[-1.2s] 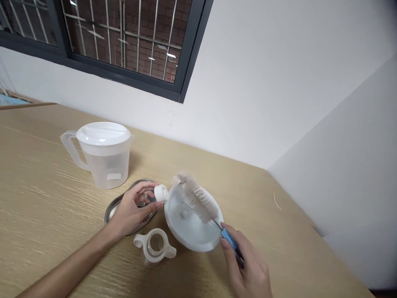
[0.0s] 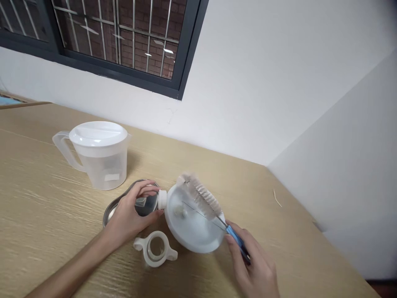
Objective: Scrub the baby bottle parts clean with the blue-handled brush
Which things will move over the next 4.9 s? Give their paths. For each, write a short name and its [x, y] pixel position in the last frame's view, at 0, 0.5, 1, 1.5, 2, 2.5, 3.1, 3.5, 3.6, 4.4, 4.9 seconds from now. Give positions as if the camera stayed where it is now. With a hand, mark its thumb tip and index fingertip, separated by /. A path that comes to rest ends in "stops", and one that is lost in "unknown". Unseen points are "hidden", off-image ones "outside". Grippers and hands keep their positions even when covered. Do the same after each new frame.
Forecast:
blue-handled bottle brush: [214, 213] [209, 217] [202, 219] [202, 216] [204, 216] [205, 219] [202, 220] [207, 216] [204, 221] [206, 220] [199, 219]
small white bottle cap ring: [162, 199] [161, 197] [161, 195] [157, 191] [158, 191] [155, 188] [157, 192] [157, 197] stops
left hand: [161, 208]/[154, 183] [161, 205]/[157, 189] [162, 205]/[157, 191] [153, 190]/[154, 194] [154, 190]/[153, 194] [150, 187]/[153, 191] [154, 195]/[156, 189] [156, 194]/[160, 191] [156, 193]/[161, 192] [158, 196]/[155, 186] [160, 201]/[154, 181]
right hand: [229, 240]/[225, 227] [225, 243]/[221, 229] [222, 243]/[218, 229] [221, 243]/[217, 228] [221, 243]/[217, 227] [223, 246]/[220, 231] [220, 247]/[215, 230] [225, 246]/[221, 230] [224, 247]/[219, 230] [224, 243]/[220, 228] [221, 245]/[216, 227]

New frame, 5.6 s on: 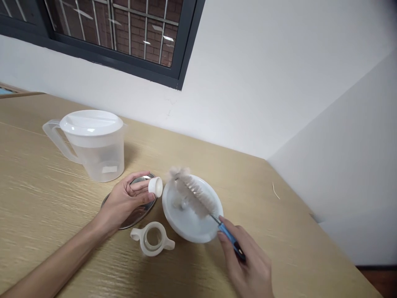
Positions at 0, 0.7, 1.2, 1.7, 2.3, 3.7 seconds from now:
blue-handled bottle brush: [207, 210] [209, 204] [203, 211] [199, 207] [214, 201] [200, 213]

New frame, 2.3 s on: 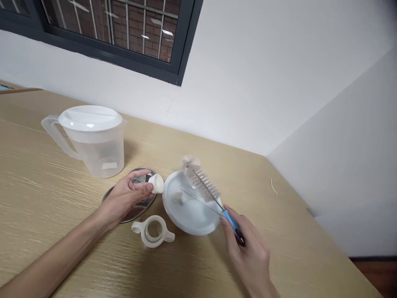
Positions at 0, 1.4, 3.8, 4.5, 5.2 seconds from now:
blue-handled bottle brush: [212, 195] [199, 207] [201, 202] [202, 203] [195, 207]
left hand: [153, 183]/[149, 172] [155, 185]/[147, 170] [156, 185]/[149, 171] [157, 189]/[145, 170] [159, 193]/[150, 170]
right hand: [223, 223]/[222, 209] [216, 229]/[211, 213] [217, 225]/[213, 210] [218, 226]/[214, 212] [215, 230]/[211, 215]

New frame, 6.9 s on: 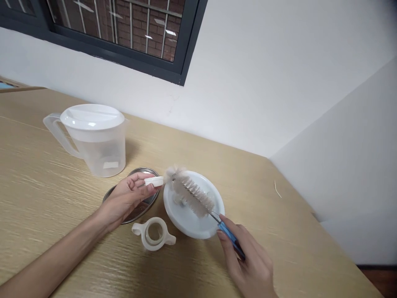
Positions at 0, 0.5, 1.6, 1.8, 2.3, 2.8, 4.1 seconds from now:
blue-handled bottle brush: [205, 209] [211, 203] [204, 206] [210, 205] [206, 209] stops
left hand: [155, 185]/[154, 176] [155, 181]/[153, 175] [157, 187]/[161, 176] [157, 185]/[161, 173] [160, 194]/[158, 174] [159, 199]/[153, 172] [160, 193]/[158, 176]

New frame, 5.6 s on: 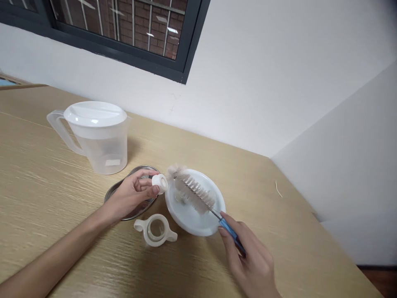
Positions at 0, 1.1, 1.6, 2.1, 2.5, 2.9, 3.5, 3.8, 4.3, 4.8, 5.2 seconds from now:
small white bottle cap ring: [159, 184] [158, 181] [159, 183] [158, 180] [159, 184] [157, 181] [153, 173] [153, 175] [157, 182] [159, 185] [161, 185]
left hand: [160, 186]/[158, 174] [160, 184]/[157, 173] [161, 188]/[158, 175] [158, 184]/[155, 172] [161, 190]/[159, 174] [161, 185]/[158, 174] [151, 173]/[154, 176] [153, 176]/[155, 175] [161, 190]/[159, 174] [164, 199]/[158, 175] [162, 198]/[160, 179]

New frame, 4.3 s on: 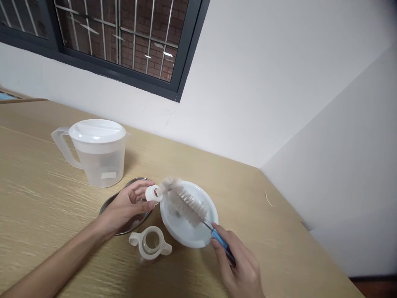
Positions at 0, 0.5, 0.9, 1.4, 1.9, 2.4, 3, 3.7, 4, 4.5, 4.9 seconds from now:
blue-handled bottle brush: [198, 217] [196, 216] [199, 219] [199, 218] [196, 218] [196, 216] [192, 217] [211, 206] [213, 206] [213, 206] [213, 203]
small white bottle cap ring: [153, 194] [155, 197] [156, 197] [157, 197] [152, 197] [155, 202] [153, 198] [132, 194] [145, 196] stops
left hand: [157, 201]/[155, 186] [160, 211]/[154, 187] [157, 210]/[156, 191] [157, 207]/[152, 185] [154, 206]/[151, 182] [158, 210]/[149, 180] [154, 204]/[145, 176] [134, 199]/[137, 174] [144, 200]/[150, 186] [143, 201]/[153, 189] [146, 201]/[152, 189]
right hand: [217, 241]/[212, 225] [214, 239]/[210, 225] [216, 243]/[212, 227] [218, 241]/[213, 225] [214, 241]/[209, 224] [215, 240]/[210, 225] [212, 240]/[207, 224] [225, 232]/[223, 220] [227, 233]/[225, 221] [227, 233]/[226, 221] [228, 230]/[228, 219]

